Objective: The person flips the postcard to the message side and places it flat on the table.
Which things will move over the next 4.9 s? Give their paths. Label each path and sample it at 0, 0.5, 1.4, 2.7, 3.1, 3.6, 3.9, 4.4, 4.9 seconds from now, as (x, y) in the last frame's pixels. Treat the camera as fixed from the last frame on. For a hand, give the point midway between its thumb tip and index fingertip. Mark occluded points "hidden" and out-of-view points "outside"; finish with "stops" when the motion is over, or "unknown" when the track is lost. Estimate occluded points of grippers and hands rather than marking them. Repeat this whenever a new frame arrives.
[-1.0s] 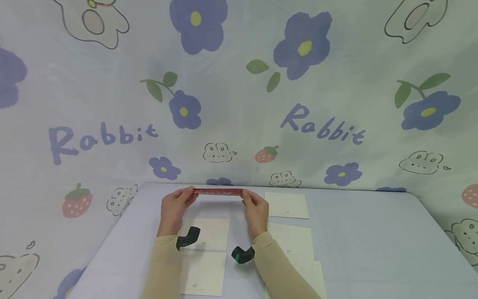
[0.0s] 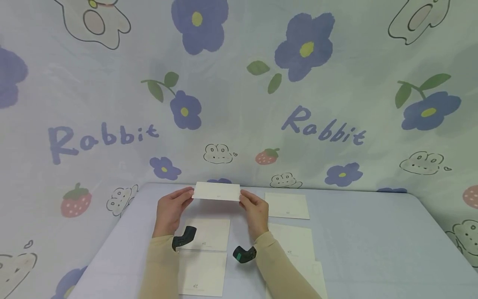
red postcard with white back: (217, 192) (218, 191) (216, 192) (214, 200) stops
left hand: (182, 192) (182, 193) (182, 195) (179, 203) (180, 205) stops
right hand: (232, 194) (232, 197) (229, 200) (224, 207) (223, 207) (223, 208) (221, 210) stops

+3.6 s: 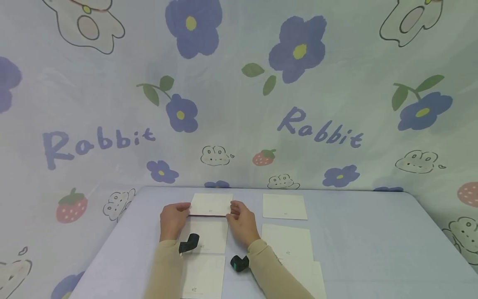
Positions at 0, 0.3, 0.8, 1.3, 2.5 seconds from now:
left hand: (178, 210) (178, 211) (179, 211) (179, 211) (184, 198)

